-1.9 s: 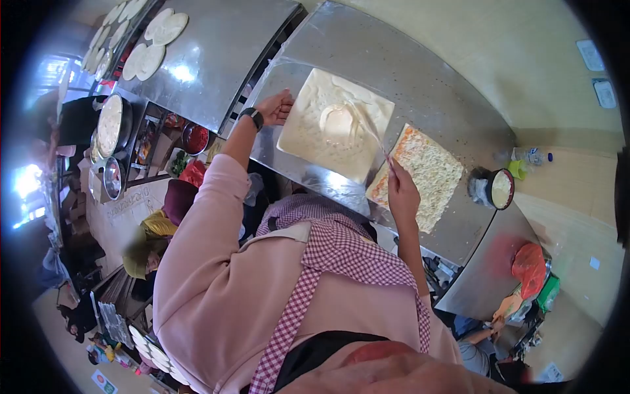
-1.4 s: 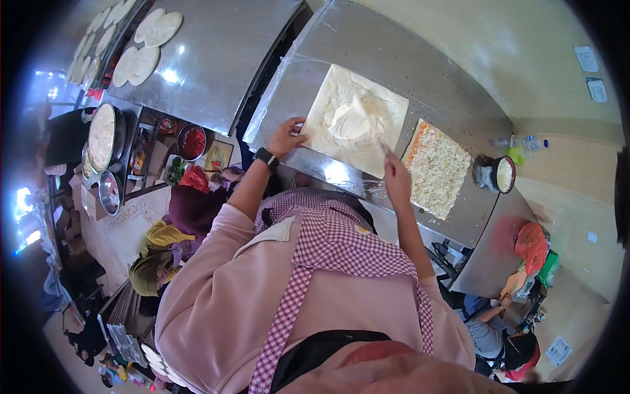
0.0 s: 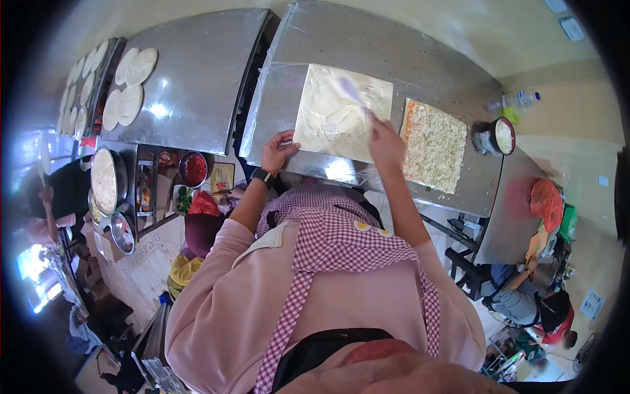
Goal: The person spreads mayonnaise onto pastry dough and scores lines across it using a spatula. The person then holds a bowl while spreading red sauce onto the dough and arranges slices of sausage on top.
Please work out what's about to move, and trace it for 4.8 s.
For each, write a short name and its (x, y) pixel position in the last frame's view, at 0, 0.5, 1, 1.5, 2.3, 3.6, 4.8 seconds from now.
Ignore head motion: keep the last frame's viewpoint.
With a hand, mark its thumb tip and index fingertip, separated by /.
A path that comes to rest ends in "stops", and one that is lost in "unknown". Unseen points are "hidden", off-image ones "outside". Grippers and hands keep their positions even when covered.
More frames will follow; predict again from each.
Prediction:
pink-handled spatula: (359, 102) (360, 126) (398, 113) (398, 125) (329, 171) (345, 151) (405, 116)
right hand: (379, 129)/(375, 114) (380, 153)/(375, 138) (409, 137)/(406, 127) (410, 154)/(408, 143) (354, 190)/(348, 178) (368, 167)/(361, 153) (412, 137)/(410, 126)

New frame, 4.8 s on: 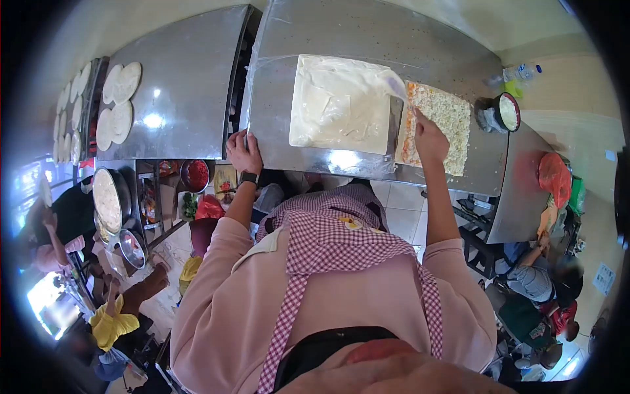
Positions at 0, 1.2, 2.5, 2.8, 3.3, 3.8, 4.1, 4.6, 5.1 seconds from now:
pink-handled spatula: (406, 99) (401, 133) (328, 102) (330, 113) (337, 72) (402, 81) (389, 171) (374, 153) (339, 173)
left hand: (251, 135)/(245, 131) (249, 135)/(245, 131) (239, 197)/(234, 201) (237, 199)/(235, 201) (245, 200)/(247, 202) (243, 192)/(247, 196) (241, 191)/(243, 193) (238, 192)/(240, 192) (236, 194)/(238, 196)
right hand: (415, 122)/(411, 109) (420, 159)/(416, 145) (348, 127)/(340, 114) (353, 135)/(345, 121) (365, 93)/(354, 79) (416, 104)/(413, 95) (407, 186)/(405, 177) (390, 174)/(386, 163) (361, 194)/(355, 179)

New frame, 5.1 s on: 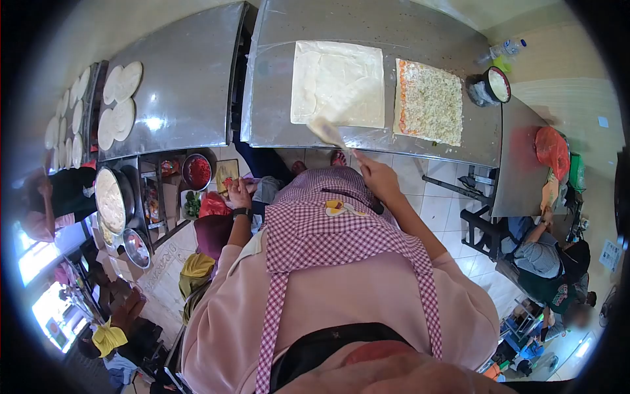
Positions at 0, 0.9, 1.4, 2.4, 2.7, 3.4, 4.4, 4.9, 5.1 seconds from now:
pink-handled spatula: (341, 144) (389, 78) (403, 86) (355, 87) (317, 120) (327, 129) (340, 112) (394, 72) (387, 62)
left hand: (240, 178)/(243, 181) (238, 186)/(243, 188) (241, 189)/(246, 191) (248, 205)/(254, 207) (250, 209)/(256, 211) (250, 201)/(256, 202) (253, 197)/(258, 199) (250, 206)/(257, 209) (242, 192)/(245, 192)
right hand: (363, 162)/(357, 148) (400, 97)/(398, 87) (417, 107)/(413, 101) (367, 109)/(364, 100) (341, 128)/(334, 117) (354, 151)/(344, 136) (372, 119)/(360, 110) (405, 87)/(401, 79) (397, 83)/(395, 74)

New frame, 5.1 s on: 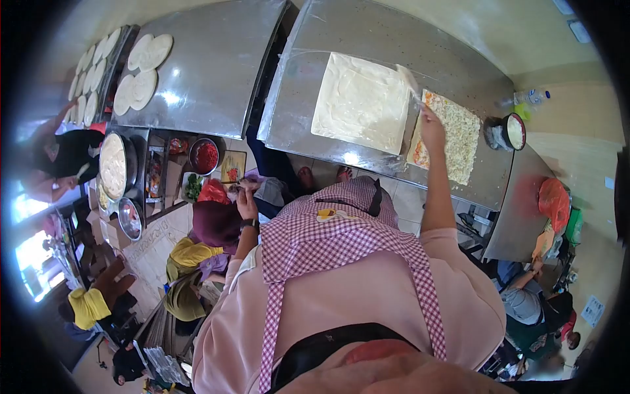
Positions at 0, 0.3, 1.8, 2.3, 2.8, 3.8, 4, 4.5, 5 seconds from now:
pink-handled spatula: (415, 92) (351, 147) (414, 156) (422, 165) (386, 139) (364, 163) (403, 169) (390, 109) (345, 91)
left hand: (248, 188)/(250, 189) (267, 134)/(257, 123) (282, 111)/(271, 106) stops
right hand: (421, 114)/(420, 105) (378, 156)/(374, 145) (425, 183)/(426, 171) (441, 185)/(438, 174) (399, 168)/(397, 154) (382, 195)/(379, 180) (407, 201)/(410, 186) (389, 132)/(392, 119) (356, 120)/(357, 108)

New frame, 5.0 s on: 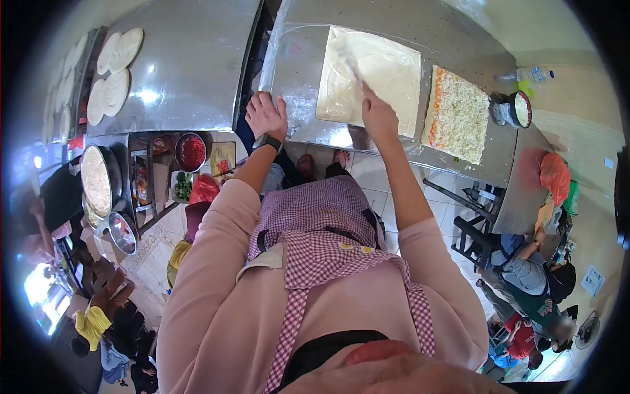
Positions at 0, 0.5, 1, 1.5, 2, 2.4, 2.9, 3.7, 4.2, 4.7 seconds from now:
pink-handled spatula: (353, 69) (425, 82) (359, 49) (398, 135) (412, 157) (420, 142) (400, 155) (363, 119) (357, 129) (354, 125)
right hand: (369, 101)/(367, 87) (432, 102)/(429, 88) (378, 67)/(376, 54) (415, 155)/(410, 137) (422, 175)/(423, 159) (423, 168)/(424, 153) (407, 184)/(410, 167) (376, 150)/(379, 132) (434, 163)/(426, 163) (369, 169)/(378, 155)

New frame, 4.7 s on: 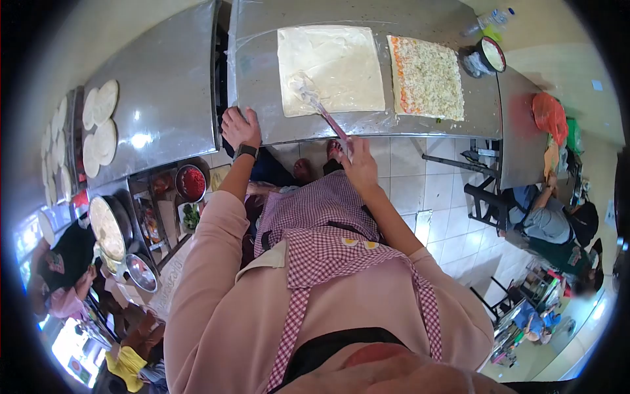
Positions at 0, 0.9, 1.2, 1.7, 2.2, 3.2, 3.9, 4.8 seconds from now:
pink-handled spatula: (324, 114) (343, 47) (356, 117) (368, 118) (401, 131) (322, 40) (322, 93) (383, 97)
right hand: (347, 152)/(353, 135) (356, 71)/(350, 60) (378, 131)/(370, 115) (391, 136)/(386, 124) (417, 158)/(411, 140) (352, 62)/(343, 50) (347, 114)/(342, 101) (385, 130)/(390, 114)

